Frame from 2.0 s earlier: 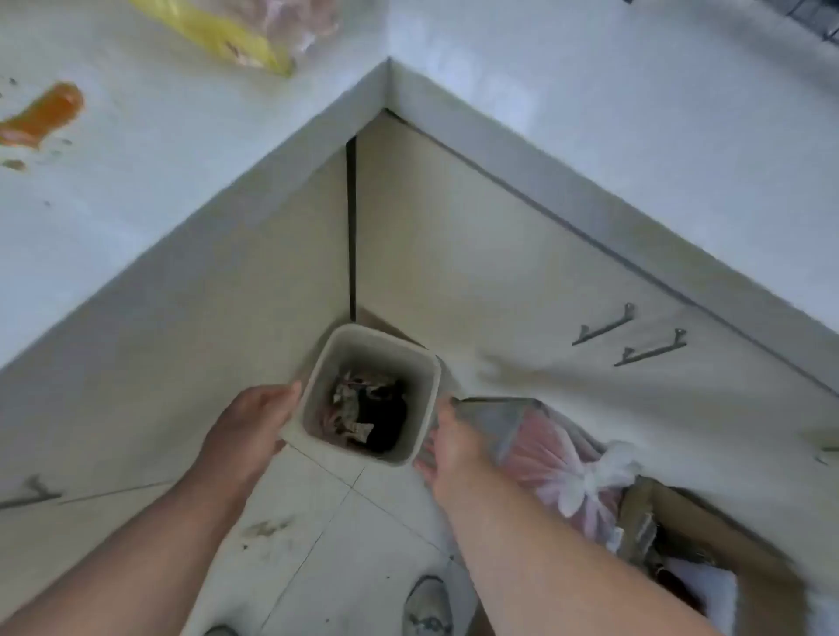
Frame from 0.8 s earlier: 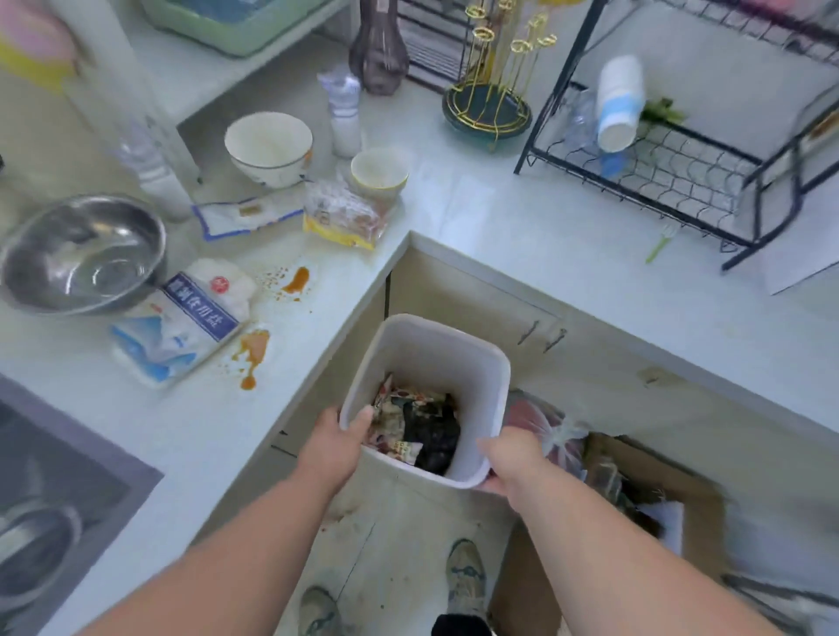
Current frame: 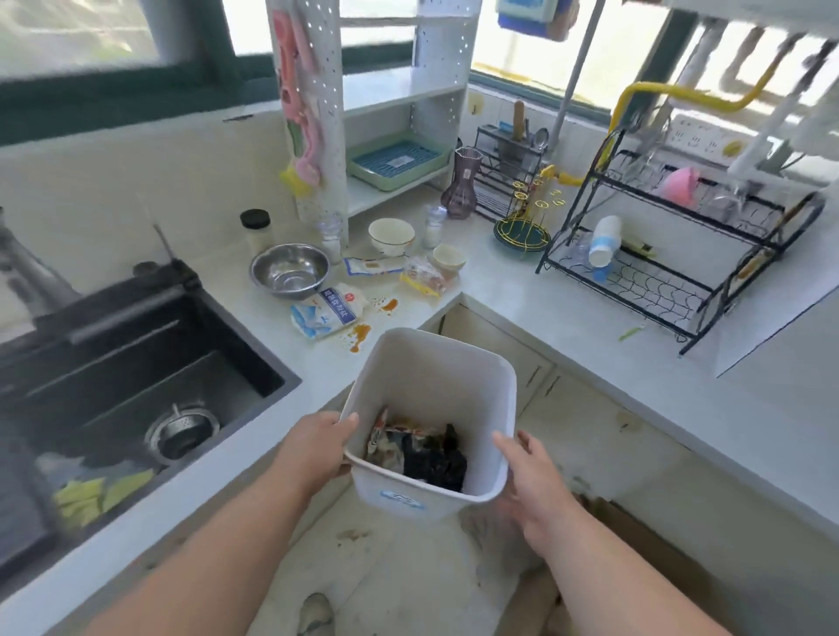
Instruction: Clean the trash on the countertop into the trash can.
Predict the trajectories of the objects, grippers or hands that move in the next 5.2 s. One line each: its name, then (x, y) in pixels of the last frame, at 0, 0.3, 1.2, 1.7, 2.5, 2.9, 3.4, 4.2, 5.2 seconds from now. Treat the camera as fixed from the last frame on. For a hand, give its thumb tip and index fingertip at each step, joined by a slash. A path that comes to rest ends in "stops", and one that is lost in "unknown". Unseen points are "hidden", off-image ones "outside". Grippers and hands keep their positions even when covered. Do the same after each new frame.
white plastic trash can: (430, 420) (373, 527) outside outside hidden hidden hidden hidden hidden
left hand: (352, 417)/(346, 448) (259, 529)/(264, 578) outside outside unknown
right hand: (488, 428)/(515, 425) (441, 518)/(438, 478) outside outside unknown

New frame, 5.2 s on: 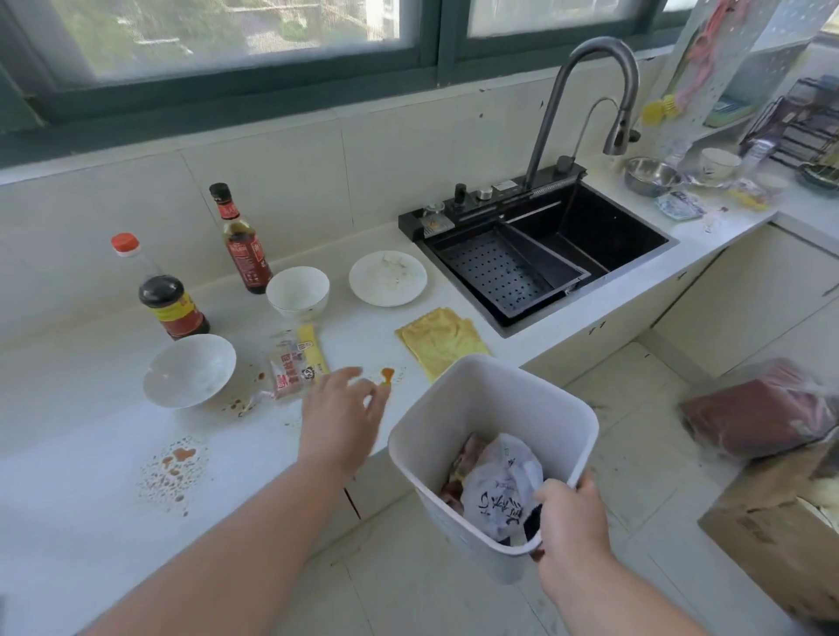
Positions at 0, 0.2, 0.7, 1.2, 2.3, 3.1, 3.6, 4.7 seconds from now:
white plastic trash can: (493, 462) (489, 468) (501, 467) (552, 438) outside (828, 242) outside outside
clear snack packet with yellow stripe: (296, 361) (301, 357) (332, 337) (528, 419) outside stops
blue and white salt bag: (680, 206) (680, 206) (680, 206) (680, 206) (680, 206) (680, 206) (695, 200) outside
left hand: (382, 385)/(378, 396) (326, 386)/(324, 392) (350, 374)/(340, 354) (555, 464)/(553, 436) (798, 250)/(791, 258) (731, 206)/(715, 212) (708, 222)/(688, 221) (818, 227)/(818, 223)
right hand: (537, 491)/(540, 457) (537, 509)/(538, 464) (547, 512)/(550, 465) (587, 482)/(598, 435) outside outside outside outside

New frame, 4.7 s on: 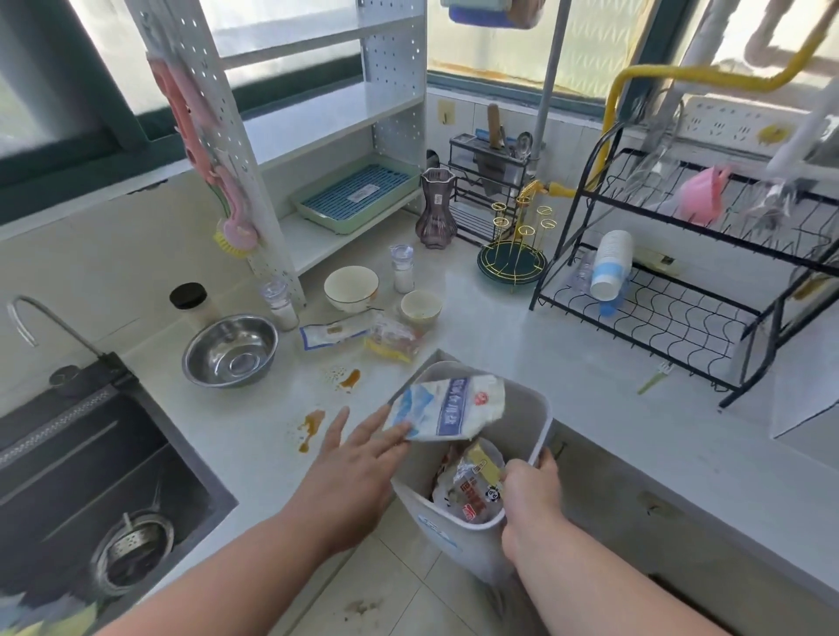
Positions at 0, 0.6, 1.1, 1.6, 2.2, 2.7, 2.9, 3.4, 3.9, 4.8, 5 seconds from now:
white plastic trash can: (469, 466) (463, 431) (450, 414) (462, 414) (461, 410) (466, 419) (468, 418) (472, 437) (451, 498) (435, 506) (440, 500)
crinkled clear and yellow wrapper: (392, 338) (392, 338) (399, 336) (452, 415) (431, 495) stops
long white packet with blue edge: (337, 330) (337, 330) (337, 330) (337, 330) (352, 328) (460, 327) (445, 511) stops
left hand: (379, 481)/(401, 449) (361, 361)/(368, 365) (375, 358)/(383, 338) (403, 394)/(411, 388) (353, 352)/(354, 341) (429, 350)/(438, 342) (438, 374)/(450, 376) (398, 428)/(401, 444) (393, 504)/(393, 505) (388, 515)/(395, 503) (401, 509)/(408, 501)
right hand: (504, 473)/(520, 432) (506, 461)/(524, 432) (489, 444)/(509, 415) (494, 432)/(506, 405) (495, 434)/(510, 406) (495, 437)/(509, 405) (496, 444)/(513, 411) (515, 474)/(525, 453) (489, 513)/(494, 515) (461, 534)/(459, 519) (463, 531)/(463, 517)

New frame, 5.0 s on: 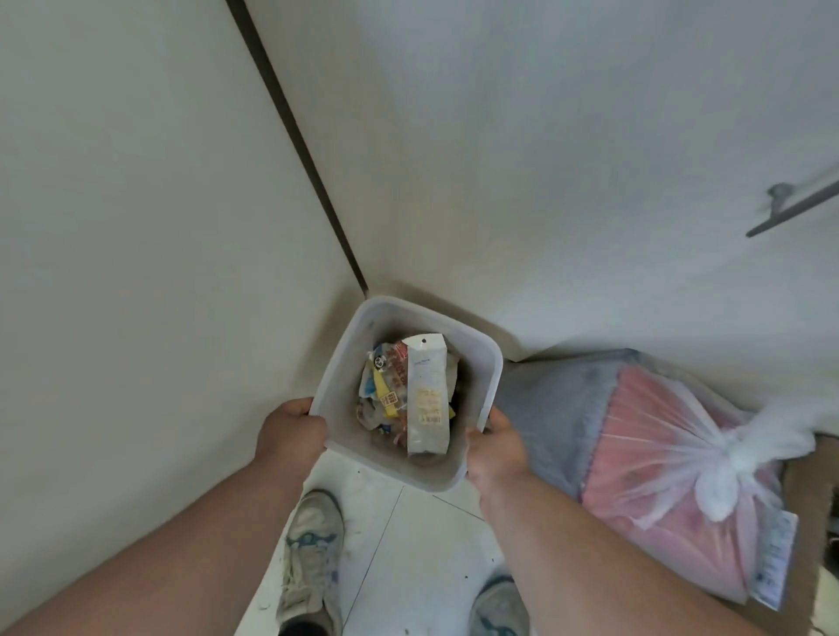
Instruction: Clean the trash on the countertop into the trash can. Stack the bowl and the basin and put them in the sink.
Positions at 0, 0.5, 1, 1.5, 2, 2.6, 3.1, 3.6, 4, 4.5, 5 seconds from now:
white plastic trash can: (408, 392) (394, 402) stops
left hand: (326, 435)/(338, 413) (327, 403)/(322, 415) unknown
right hand: (465, 433)/(459, 404) (532, 376)/(522, 369) unknown

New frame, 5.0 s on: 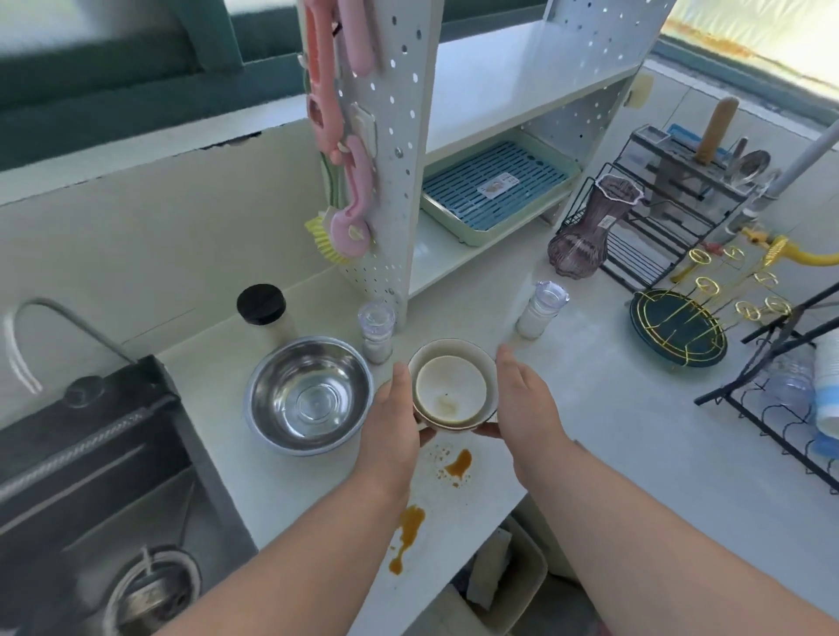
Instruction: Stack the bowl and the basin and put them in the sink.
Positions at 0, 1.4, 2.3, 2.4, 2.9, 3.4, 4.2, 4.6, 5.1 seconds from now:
white bowl with dark rim: (452, 386) (312, 385) (281, 558) (255, 619) outside outside outside outside outside
small bowl with yellow rim: (450, 389) (309, 389) (281, 568) (256, 630) outside outside outside outside outside
stainless steel basin: (309, 395) (307, 396) (288, 572) (265, 631) outside outside outside outside outside
left hand: (399, 359)/(431, 367) (198, 340)/(220, 383) (118, 600)/(223, 616) outside outside outside outside outside outside
right hand: (503, 344)/(474, 370) (362, 334)/(357, 377) (354, 492)/(326, 538) (333, 541)/(306, 594) outside outside outside outside outside

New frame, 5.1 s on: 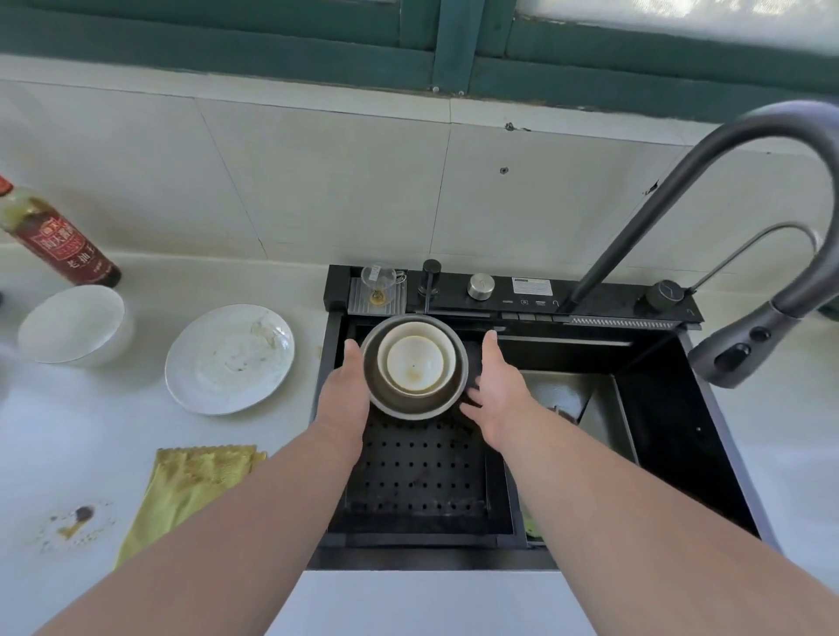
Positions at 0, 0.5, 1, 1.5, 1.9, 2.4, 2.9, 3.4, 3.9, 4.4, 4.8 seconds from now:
wide shallow white bowl: outside outside outside outside outside outside (80, 356) (80, 351) (99, 347) (217, 332) (236, 345)
deep white bowl: (75, 327) (75, 327) (75, 327) (75, 327) (75, 327) (79, 308) (61, 318) (83, 338) (91, 332) (203, 321) (227, 335)
left hand: (352, 341)/(369, 369) (312, 406)/(329, 417) (99, 513)/(151, 516) outside outside outside (15, 368)/(29, 354) outside/(28, 344) (31, 352)/(45, 341) (153, 339)/(171, 324) (178, 349)/(188, 336)
right hand: (484, 331)/(471, 359) (478, 384)/(455, 392) (359, 415)/(330, 438) (132, 339)/(128, 360) (108, 313)/(109, 331) (126, 317)/(116, 327) (108, 316)/(105, 331) (120, 322)/(129, 339) (116, 317)/(126, 325) (244, 291)/(244, 314) (268, 306)/(271, 335)

